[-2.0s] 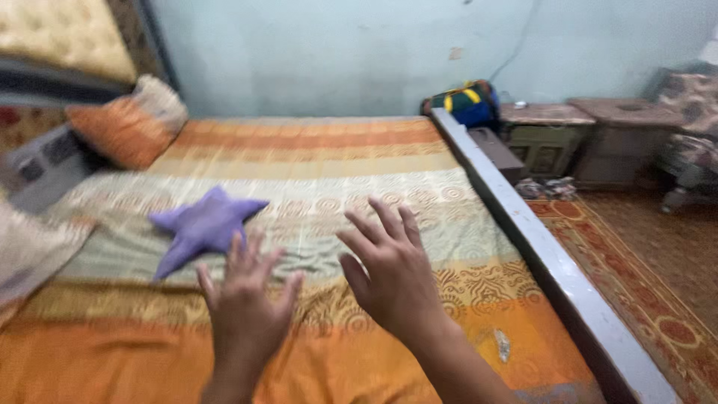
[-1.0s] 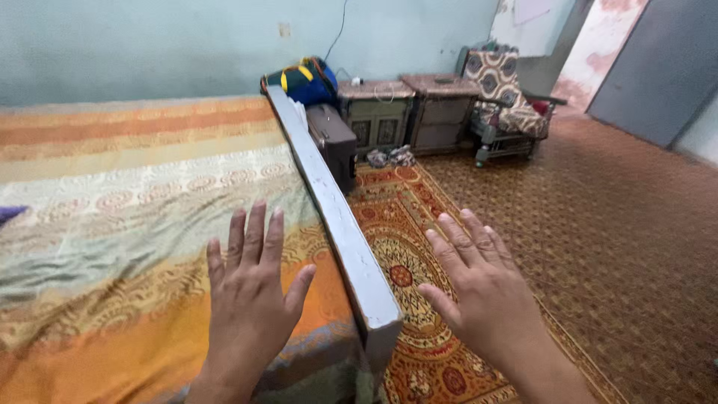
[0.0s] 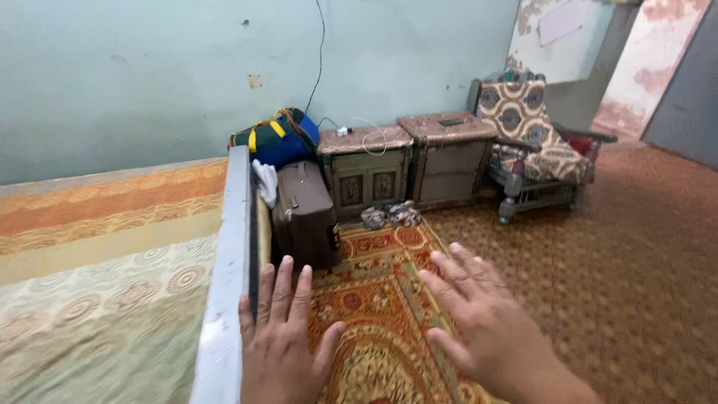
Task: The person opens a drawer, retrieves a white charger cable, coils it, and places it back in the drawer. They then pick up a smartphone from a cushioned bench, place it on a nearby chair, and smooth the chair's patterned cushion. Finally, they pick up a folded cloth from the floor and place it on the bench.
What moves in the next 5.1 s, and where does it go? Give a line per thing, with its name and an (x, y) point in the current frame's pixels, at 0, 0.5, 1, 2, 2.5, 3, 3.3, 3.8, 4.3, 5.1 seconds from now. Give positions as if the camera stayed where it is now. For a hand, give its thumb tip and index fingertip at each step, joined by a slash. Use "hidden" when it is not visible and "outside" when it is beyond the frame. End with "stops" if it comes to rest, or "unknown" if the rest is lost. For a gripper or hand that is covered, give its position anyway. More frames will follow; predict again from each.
white charger with cable: (343, 131) (343, 131) (343, 131) (343, 131) (343, 131) (343, 131) (343, 131) (343, 131) (342, 104) (345, 83)
wooden drawer: (367, 162) (367, 162) (367, 162) (367, 162) (367, 162) (363, 158) (362, 156) (367, 159) (365, 151) (364, 142)
left hand: (339, 318)/(303, 259) (401, 216)/(385, 182) (384, 146)/(376, 127) (363, 115)/(358, 107) (355, 145)/(352, 142) (354, 159)/(350, 156) (353, 158)/(351, 156) (354, 162)/(354, 162) (355, 156)/(354, 154) (345, 128)/(337, 121)
right hand: (428, 322)/(426, 260) (448, 199)/(448, 170) (413, 144)/(415, 127) (379, 115)/(376, 106) (360, 141)/(357, 138) (368, 155)/(368, 150) (369, 155)/(367, 150) (371, 158)/(370, 156) (367, 145)/(367, 144) (361, 115)/(358, 115)

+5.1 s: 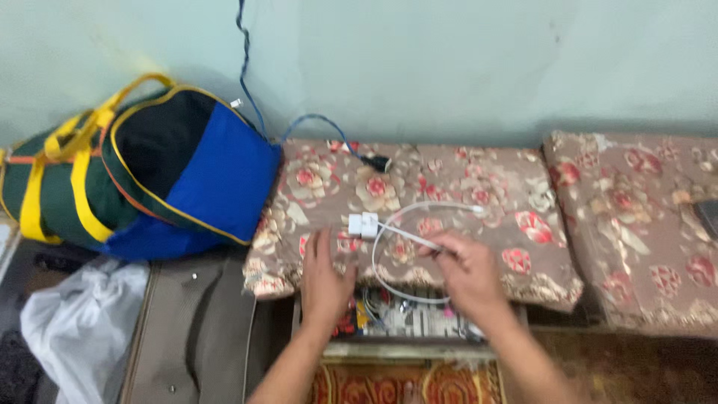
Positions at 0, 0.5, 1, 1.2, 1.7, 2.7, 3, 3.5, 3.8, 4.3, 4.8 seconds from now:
white charger with cable: (363, 226) (412, 336) outside outside (302, 278) outside outside (389, 336) (391, 334) (436, 374) (423, 335)
left hand: (354, 265)/(328, 224) (401, 334)/(394, 322) (405, 366)/(402, 356) (349, 389)/(352, 370) (287, 299)/(290, 263) outside outside (365, 329)/(382, 312) (400, 357)/(369, 293) (441, 393)/(420, 348) (387, 352)/(367, 309)
right hand: (437, 258)/(421, 253) (472, 320)/(460, 329) (512, 262)/(500, 259) (509, 277)/(504, 264) outside/(343, 397) (416, 381)/(417, 326) (424, 398)/(409, 372) (429, 339)/(419, 314) (441, 365)/(416, 337) (431, 348)/(427, 339) (448, 333)/(432, 318)

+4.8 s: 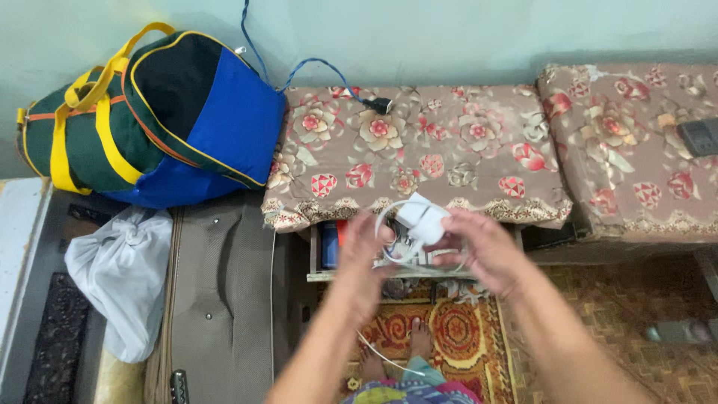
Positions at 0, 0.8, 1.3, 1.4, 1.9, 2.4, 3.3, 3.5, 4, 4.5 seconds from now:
white charger with cable: (422, 222) (393, 229) (423, 287) (432, 298) (453, 345) (436, 313) (477, 348) (467, 335) (438, 264) (469, 374)
left hand: (392, 237)/(371, 214) (397, 220)/(398, 215) (424, 243)/(424, 240) (426, 254)/(437, 269) (444, 304)/(458, 316) (411, 303)/(421, 282) (497, 376)/(487, 301) (477, 317)/(475, 289) (425, 269)/(418, 251) (499, 385)/(489, 326)
right hand: (443, 221)/(429, 215) (407, 215)/(398, 213) (413, 281)/(410, 227) (415, 295)/(407, 233) (450, 366)/(397, 285) (518, 346)/(476, 296) (515, 388)/(465, 316) (496, 332)/(474, 271) (456, 285)/(449, 262) (480, 359)/(462, 308)

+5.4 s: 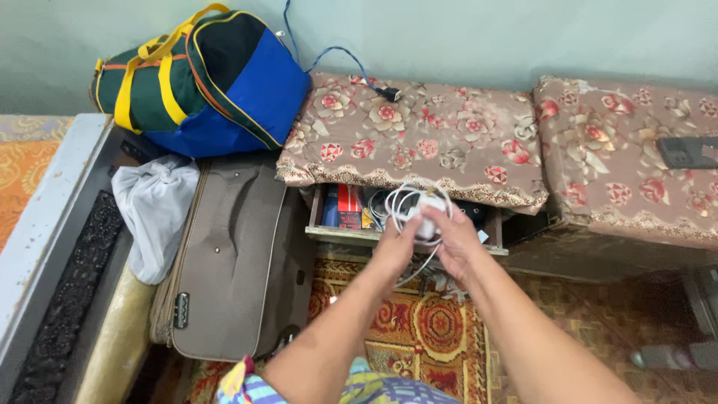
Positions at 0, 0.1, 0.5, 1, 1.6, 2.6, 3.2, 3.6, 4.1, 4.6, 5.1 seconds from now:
white charger with cable: (424, 217) (435, 212) (439, 229) (410, 261) (396, 215) (354, 201) (355, 194) (355, 185) (355, 185) (355, 185) hidden
wooden drawer: (404, 223) (404, 223) (404, 223) (404, 223) (404, 223) (404, 223) (404, 223) (404, 223) (413, 214) (410, 212) (408, 208)
left hand: (421, 219)/(408, 212) (431, 248)/(404, 223) (368, 262)/(367, 256) (372, 226)/(369, 209) (383, 211)/(373, 208) (347, 213)/(344, 206) (353, 209)/(354, 201) (370, 218)/(374, 218) (366, 209)/(364, 224) (357, 203)/(354, 211) (367, 200)/(366, 202)
right hand: (428, 207)/(426, 199) (444, 198)/(439, 194) (448, 218)/(434, 217) (406, 250)/(403, 251) (402, 208)/(397, 216) (362, 213)/(380, 206) (413, 224)/(409, 226) (412, 220)/(409, 220) (412, 207)/(414, 219) (404, 212)/(402, 215) (392, 214)/(397, 206)

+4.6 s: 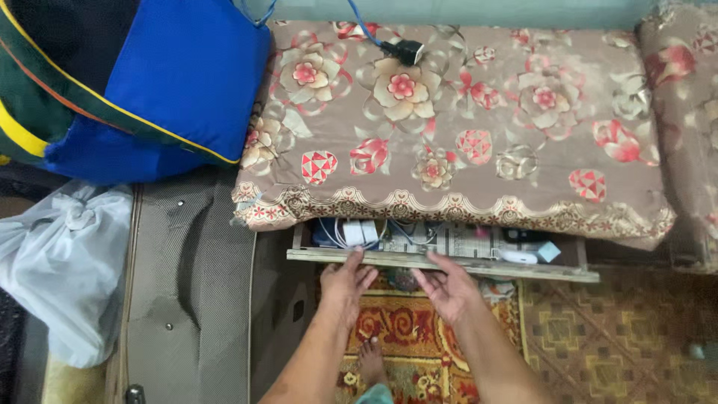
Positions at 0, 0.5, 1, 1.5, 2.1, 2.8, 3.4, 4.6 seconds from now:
wooden drawer: (441, 251) (437, 242) hidden hidden hidden hidden (448, 268) (448, 268)
left hand: (362, 255)/(357, 258) (376, 239)/(373, 236) (337, 193)/(329, 164) (370, 156)/(360, 133) (362, 80)/(352, 62) (370, 203)/(343, 146) (368, 224)/(366, 160) unknown
right hand: (435, 260)/(430, 260) (416, 264)/(422, 241) (461, 200)/(458, 178) (453, 127)/(447, 112) outside (529, 189)/(574, 141) (541, 224)/(561, 178) unknown

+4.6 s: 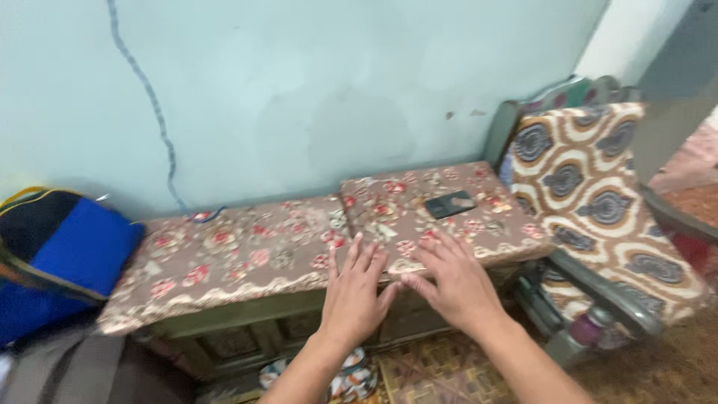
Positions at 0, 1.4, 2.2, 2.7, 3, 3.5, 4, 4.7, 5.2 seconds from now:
dark smartphone: (450, 204) (462, 196) (450, 198) (417, 185) (390, 186) (377, 186) (369, 183) (369, 186) (371, 171)
left hand: (398, 286)/(385, 254) (462, 207)/(453, 196) (443, 206)/(425, 198) (408, 188)/(411, 190) (377, 188)/(381, 189) (366, 189)/(369, 190) (365, 179)/(362, 183) (371, 201)/(363, 199) (396, 177)/(391, 173)
right hand: (408, 278)/(415, 250) (498, 197)/(488, 184) (474, 198)/(462, 179) (429, 188)/(436, 167) (400, 195)/(407, 167) (388, 200)/(391, 173) (382, 197)/(377, 189) (386, 205)/(386, 200) (410, 192)/(407, 183)

